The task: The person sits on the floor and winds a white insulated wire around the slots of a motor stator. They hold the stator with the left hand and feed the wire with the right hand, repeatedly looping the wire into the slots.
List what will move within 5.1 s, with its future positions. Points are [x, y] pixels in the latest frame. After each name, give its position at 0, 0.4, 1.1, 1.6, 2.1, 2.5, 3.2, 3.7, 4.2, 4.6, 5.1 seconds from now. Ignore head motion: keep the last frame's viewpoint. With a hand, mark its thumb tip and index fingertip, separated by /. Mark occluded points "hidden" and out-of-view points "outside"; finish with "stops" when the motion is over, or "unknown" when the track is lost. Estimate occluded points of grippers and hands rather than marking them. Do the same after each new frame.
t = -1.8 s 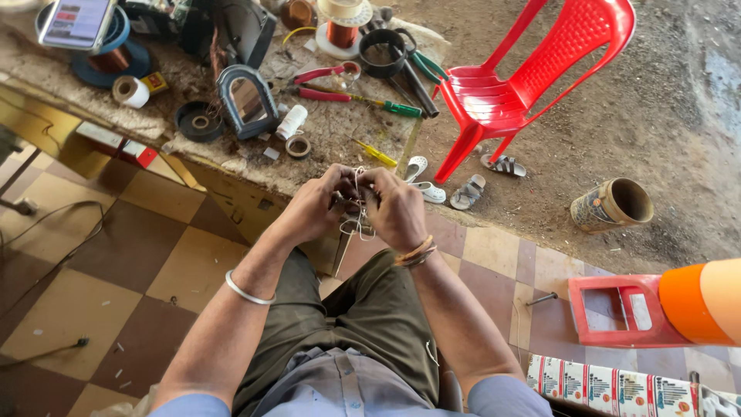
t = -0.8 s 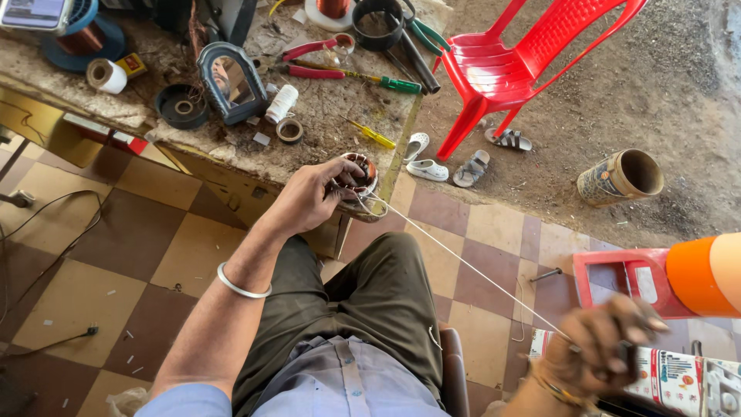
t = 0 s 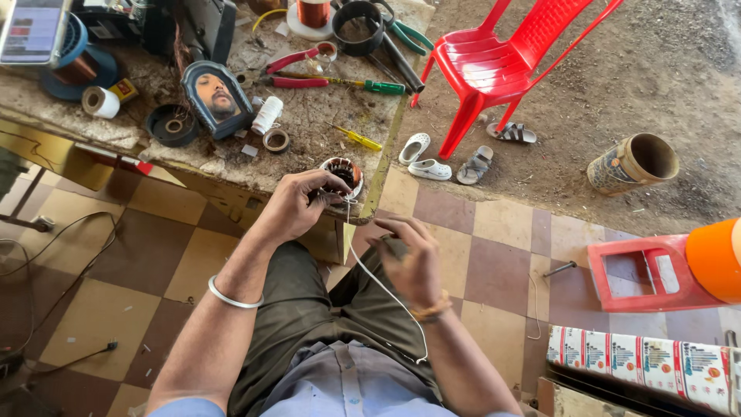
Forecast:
white insulated wire: [384, 287] [372, 273] [354, 210] [363, 251] [365, 190] [367, 230] [343, 227] [360, 251] [423, 280] [392, 261] [321, 251]
left hand: [330, 198]/[346, 187] [327, 199]/[344, 188] [334, 201]/[344, 191] [339, 202]/[344, 191] [332, 203]/[335, 195] [318, 191]/[333, 187] [313, 200]/[334, 190] [316, 200]/[335, 190] [330, 196]/[341, 186] [334, 201]/[342, 190] [322, 198]/[343, 176]
right hand: [375, 240]/[379, 222] [355, 227]/[352, 228] [358, 216]/[356, 228] [369, 214]/[364, 222] [375, 179]/[384, 191] [352, 205]/[346, 212] [347, 227]/[349, 230] [375, 289]/[375, 293] [509, 363]/[514, 357] [461, 340]/[456, 331] [370, 263]/[371, 257]

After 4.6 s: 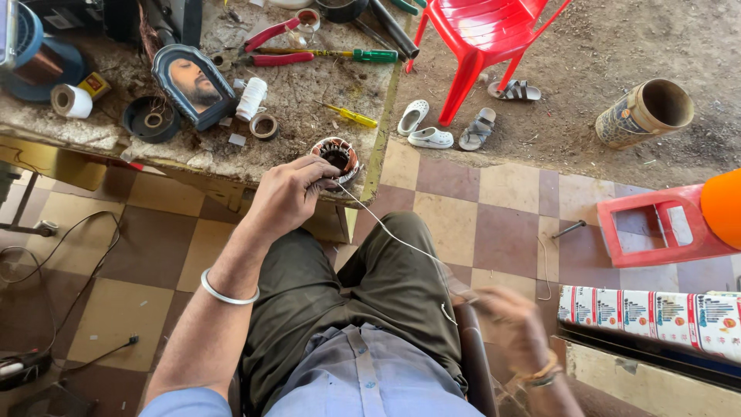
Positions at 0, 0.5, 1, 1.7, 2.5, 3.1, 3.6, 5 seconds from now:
white insulated wire: [396, 240] [320, 239] [334, 224] [338, 219] [337, 210] [335, 207] [338, 203] [334, 194]
left hand: [329, 184]/[336, 172] [317, 182]/[336, 157] [321, 180]/[335, 159] [323, 181]/[335, 163] [326, 180]/[333, 131] [325, 177]/[319, 123] [336, 177]/[320, 125] [326, 177]/[336, 153]
right hand: [472, 314]/[466, 306] [373, 247]/[373, 241] [368, 196]/[369, 193] [361, 190]/[368, 188] [345, 196]/[352, 193] [346, 192]/[348, 183] [347, 157]/[343, 142] [357, 167]/[354, 160]

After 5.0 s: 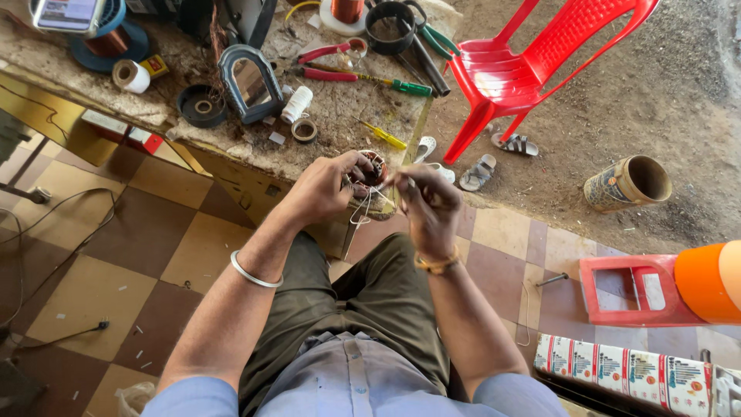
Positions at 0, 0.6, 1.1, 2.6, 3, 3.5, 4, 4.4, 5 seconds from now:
white insulated wire: [367, 203] [364, 211] [364, 249] [401, 233] [373, 216] [384, 220] [383, 215] [369, 226] [369, 210]
left hand: [356, 188]/[369, 167] [354, 192]/[369, 180] [354, 192]/[369, 180] [357, 193]/[368, 185] [359, 192]/[365, 183] [360, 194]/[364, 188] [352, 188]/[357, 181] [374, 194]/[390, 183] [375, 173]/[377, 154]
right hand: [392, 182]/[390, 176] [386, 209]/[385, 201] [374, 277]/[372, 255] [404, 282]/[411, 272] [373, 233]/[374, 231] [400, 259]/[393, 265] [397, 240]/[391, 245] [359, 264]/[360, 265] [378, 249]/[373, 254]

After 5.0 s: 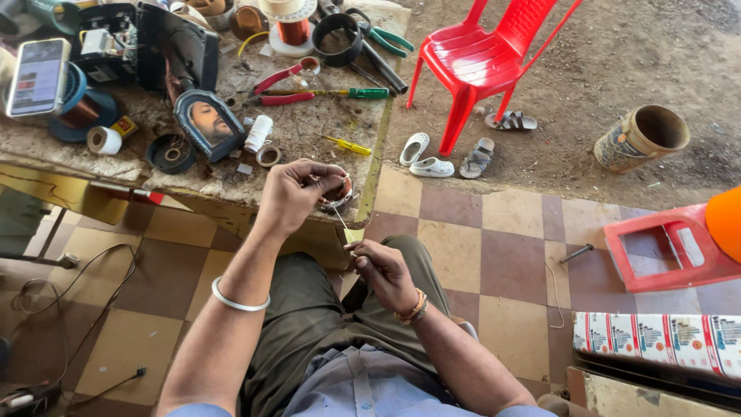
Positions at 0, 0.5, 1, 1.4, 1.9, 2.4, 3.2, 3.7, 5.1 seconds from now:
white insulated wire: [342, 221] [355, 229] [437, 254] [393, 254] [362, 237] [353, 217] [356, 232] [348, 225] [335, 204]
left hand: [340, 184]/[340, 165] [331, 208]/[336, 193] [332, 207]/[334, 196] [330, 208]/[333, 198] [334, 205]/[329, 183] [328, 207]/[330, 184] [326, 207]/[330, 175] [335, 205]/[321, 167] [333, 203]/[320, 168]
right hand: [357, 259]/[354, 264] [398, 248]/[386, 262] [536, 299]/[537, 295] [477, 279]/[465, 263] [366, 215]/[370, 211] [363, 221]/[362, 215] [359, 216]/[347, 208] [355, 218]/[355, 209] [336, 176]/[336, 170]

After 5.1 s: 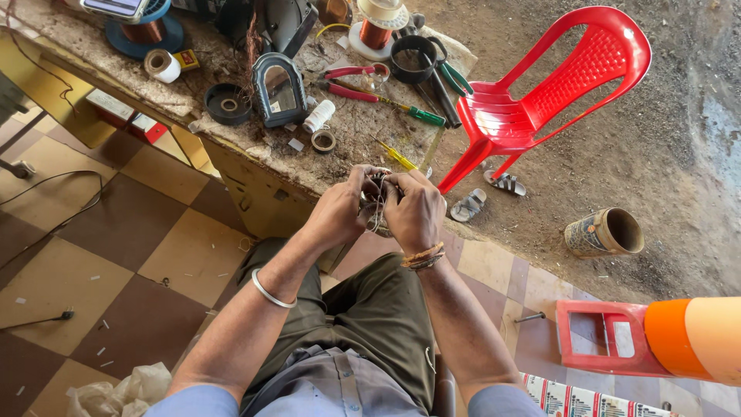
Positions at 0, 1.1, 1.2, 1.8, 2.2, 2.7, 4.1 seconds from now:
white insulated wire: [376, 208] [378, 205] [377, 206] [382, 207] [446, 282] [432, 291] [393, 235]
left hand: [374, 207]/[373, 171] [371, 208]/[378, 173] [371, 207]/[377, 172] [377, 207]/[377, 177] [376, 212]/[377, 177] [382, 210]/[383, 190] [376, 210]/[383, 197]
right hand: [388, 183]/[389, 178] [398, 186]/[400, 187] [398, 186]/[400, 188] [425, 174]/[428, 183] [574, 355]/[581, 344] [505, 397]/[507, 383] [441, 234]/[425, 242]

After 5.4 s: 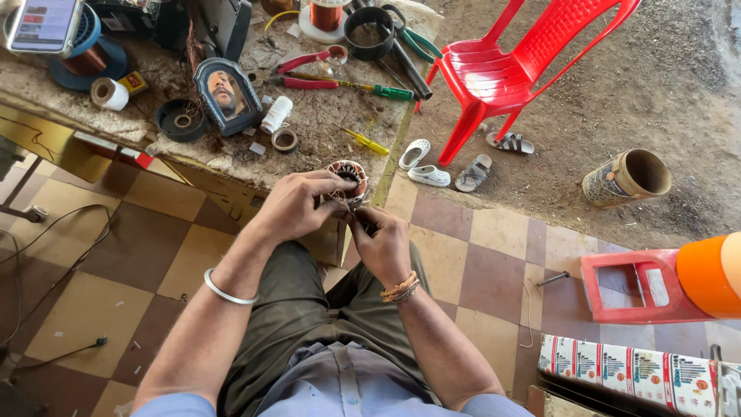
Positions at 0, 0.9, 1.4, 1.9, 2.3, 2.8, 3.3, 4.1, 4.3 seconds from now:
white insulated wire: [343, 199] [346, 206] [350, 207] [349, 211] [353, 213] [401, 245] [419, 263] [364, 225] [362, 220]
left hand: [341, 206]/[351, 187] [347, 213]/[346, 178] [363, 142]/[363, 142] [338, 209]/[342, 190] [335, 204]/[342, 191] [339, 204]/[343, 191] [335, 205]/[342, 191] [341, 202]/[344, 177] [342, 203]/[342, 178]
right hand: [352, 218]/[351, 208] [348, 219]/[350, 213] [345, 216]/[346, 212] [348, 216]/[344, 214] [358, 217]/[355, 215] [446, 288]/[443, 289] [472, 295]/[474, 293] [372, 228]/[373, 231] [369, 218]/[370, 222]

